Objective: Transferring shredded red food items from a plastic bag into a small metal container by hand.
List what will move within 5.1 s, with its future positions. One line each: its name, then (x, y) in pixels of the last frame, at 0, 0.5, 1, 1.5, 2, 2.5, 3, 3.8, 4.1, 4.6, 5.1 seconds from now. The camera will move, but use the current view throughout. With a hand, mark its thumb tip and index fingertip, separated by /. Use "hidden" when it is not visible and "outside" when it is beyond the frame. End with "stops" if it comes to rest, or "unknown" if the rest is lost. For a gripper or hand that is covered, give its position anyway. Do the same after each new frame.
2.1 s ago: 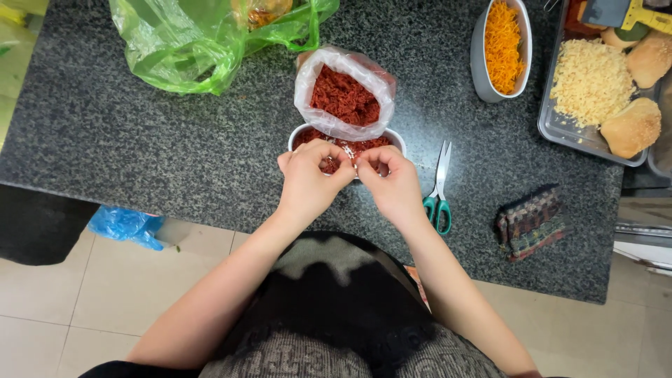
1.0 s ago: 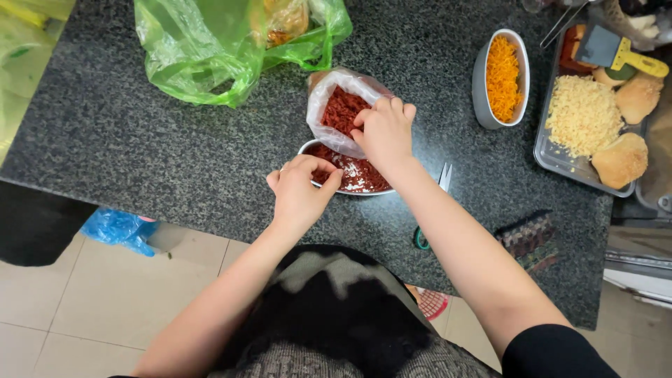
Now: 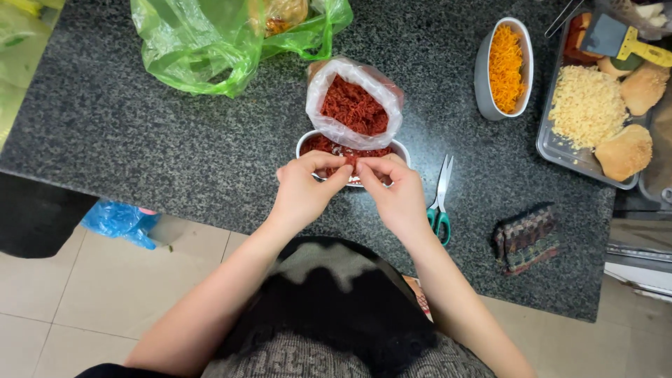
piece of shredded red food: (351, 163) (353, 161) (352, 165) (341, 153) (348, 163) (333, 153) (336, 173) (345, 163) (359, 162) (370, 170) (355, 165)
left hand: (350, 173)/(346, 164) (350, 161)/(350, 163) (351, 160)/(351, 168) (342, 159)/(340, 159) (354, 169)/(347, 162) (336, 156)/(332, 154) (337, 174)/(334, 167) (352, 163)/(341, 157) (360, 167)/(350, 162) (362, 169)/(363, 169) (351, 170)/(347, 160)
right hand: (356, 170)/(353, 164) (367, 166)/(369, 162) (355, 172)/(357, 164) (370, 166)/(370, 160) (353, 167)/(352, 162) (365, 172)/(372, 166) (344, 179)/(341, 172) (367, 167)/(368, 155) (364, 173)/(366, 167) (374, 175)/(377, 171) (383, 174)/(375, 173)

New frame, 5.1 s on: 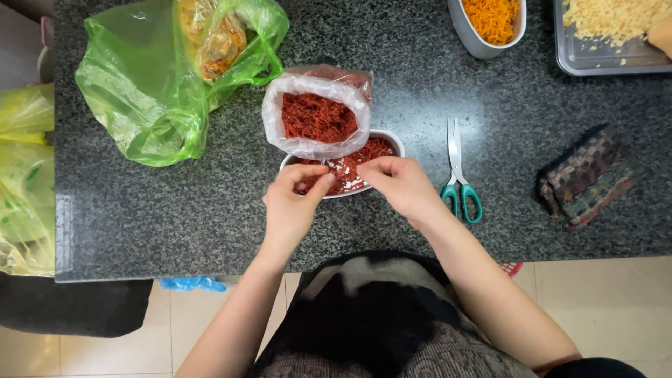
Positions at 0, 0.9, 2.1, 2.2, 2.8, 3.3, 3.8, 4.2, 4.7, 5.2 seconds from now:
piece of shredded red food: (334, 173) (328, 176) hidden hidden (347, 182) (343, 181) (338, 180) (337, 182) (334, 181) (329, 182)
left hand: (332, 180)/(326, 172) (324, 180)/(323, 176) (343, 210)/(339, 212) (342, 215)/(338, 217) (328, 186)/(329, 170) (341, 185)/(335, 178) (334, 183)/(335, 180) (334, 184)/(335, 180) (332, 184)/(333, 175) (325, 175)/(330, 185)
right hand: (364, 173)/(358, 174) (371, 168)/(377, 166) (362, 183)/(367, 185) (362, 184)/(366, 184) (353, 187)/(350, 185) (343, 184)/(349, 180) (342, 182)/(340, 180) (346, 183)/(340, 183) (342, 179)/(335, 192) (331, 185)/(329, 177)

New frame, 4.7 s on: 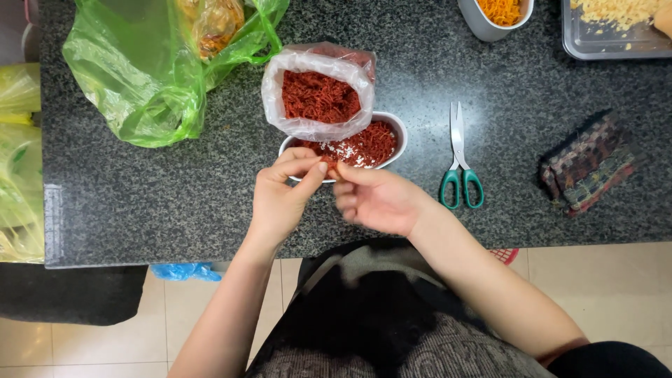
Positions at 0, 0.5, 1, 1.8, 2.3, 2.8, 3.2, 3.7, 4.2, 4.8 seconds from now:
piece of shredded red food: (331, 165) (325, 165) (326, 161) (332, 162) (325, 164) (332, 172) (332, 175) (315, 156) (320, 117) hidden
left hand: (328, 168)/(330, 158) (321, 157)/(327, 168) (326, 165)/(325, 166) (332, 175)/(332, 175) (325, 176)/(324, 179) (332, 177)/(329, 178) (329, 185)/(329, 184) (317, 162)/(317, 158) (319, 119)/(317, 111) (323, 146)/(329, 136)
right hand: (340, 162)/(332, 176) (327, 168)/(326, 159) (330, 166)/(331, 158) (342, 161)/(340, 161) (353, 152)/(358, 156) (336, 170)/(336, 167) (355, 153)/(360, 150) (345, 166)/(344, 163) (354, 162)/(352, 160) (349, 157)/(351, 153)

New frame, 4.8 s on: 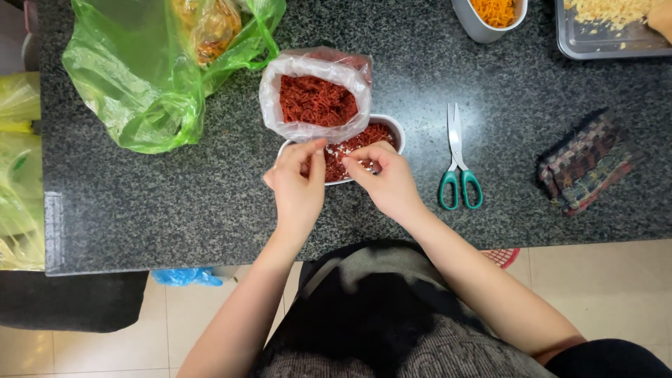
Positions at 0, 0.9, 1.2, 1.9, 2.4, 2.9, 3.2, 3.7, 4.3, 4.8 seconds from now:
piece of shredded red food: hidden hidden hidden hidden hidden (315, 116) (339, 146) (339, 156) stops
left hand: (320, 154)/(326, 144) (312, 176)/(312, 170) (312, 167)/(309, 171) (302, 128)/(299, 126) (308, 112)/(306, 105) (318, 120)/(310, 121) (337, 154)/(332, 151) (337, 162)/(334, 159) (335, 162)/(333, 165) (337, 165)/(336, 167)
right hand: (346, 165)/(348, 160) (365, 159)/(363, 149) (368, 150)/(372, 155) (399, 141)/(403, 135) (386, 143)/(386, 138) (375, 148)/(374, 138) (350, 156)/(347, 144) (345, 162)/(341, 153) (343, 166)/(338, 160) (345, 168)/(341, 165)

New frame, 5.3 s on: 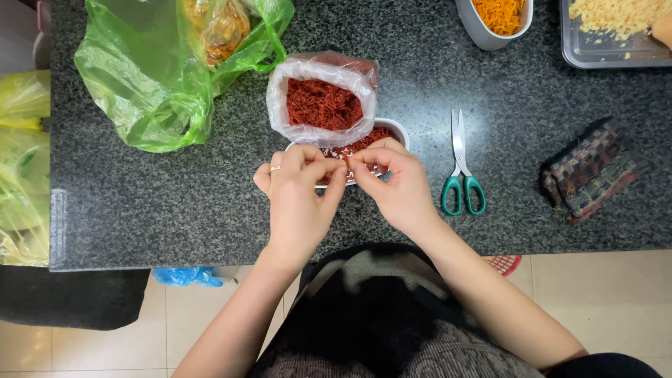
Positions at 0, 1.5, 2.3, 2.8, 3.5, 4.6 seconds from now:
piece of shredded red food: (348, 162) (343, 165) (332, 163) (341, 162) hidden hidden
left hand: (345, 170)/(342, 169) (335, 168)/(336, 166) (329, 165)/(330, 167) (331, 167)/(332, 165) (316, 147)/(312, 147) (317, 84)/(311, 90)
right hand: (351, 168)/(349, 164) (349, 170)/(347, 159) (366, 161)/(369, 153) (352, 168)/(351, 159) (362, 162)/(365, 156) (372, 155)/(372, 150)

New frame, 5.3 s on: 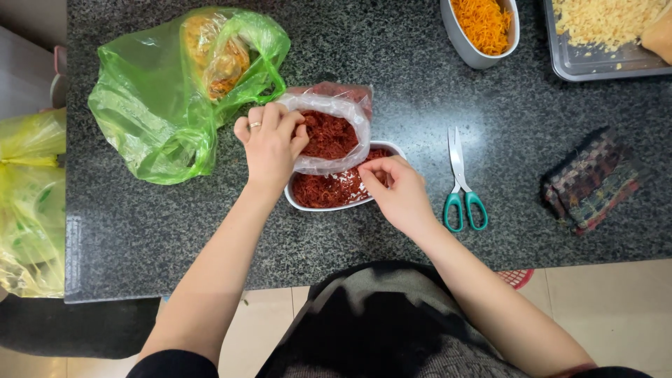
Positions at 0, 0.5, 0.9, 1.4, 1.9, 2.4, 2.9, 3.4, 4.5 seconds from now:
left hand: (302, 122)/(300, 118) (292, 141)/(291, 139) (302, 147)/(299, 143) (305, 140)/(300, 122) (307, 137)/(302, 128) (311, 136)/(304, 122) (310, 133)/(310, 115) (313, 143)/(312, 145) (294, 142)/(294, 145)
right hand: (362, 177)/(362, 171) (324, 154)/(322, 138) (308, 151)/(309, 137) (316, 143)/(321, 136) (311, 138)/(316, 131) (316, 136)/(324, 135) (331, 139)/(338, 137) (336, 137)/(341, 133) (318, 130)/(327, 130)

